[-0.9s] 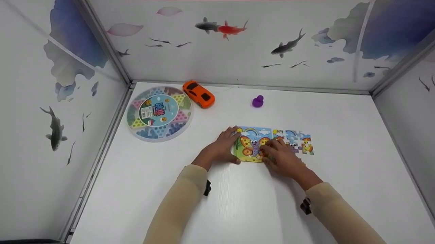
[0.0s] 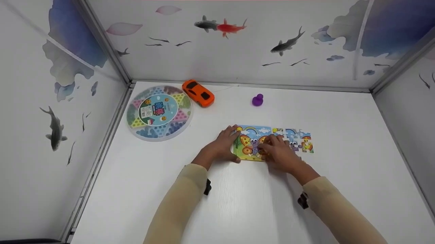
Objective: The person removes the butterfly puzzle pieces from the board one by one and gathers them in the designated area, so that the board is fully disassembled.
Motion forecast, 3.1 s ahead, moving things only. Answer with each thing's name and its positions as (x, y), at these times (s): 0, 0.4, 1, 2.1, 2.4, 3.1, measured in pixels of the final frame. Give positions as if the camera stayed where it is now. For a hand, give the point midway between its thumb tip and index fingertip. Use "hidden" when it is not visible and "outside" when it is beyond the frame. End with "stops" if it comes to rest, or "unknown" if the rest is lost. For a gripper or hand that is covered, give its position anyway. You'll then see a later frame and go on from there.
butterfly puzzle corner piece: (263, 153) (263, 153) (262, 152) (274, 152) (282, 154) (305, 159)
right hand: (261, 153) (261, 153) (261, 154) (275, 157) (282, 157) (305, 163)

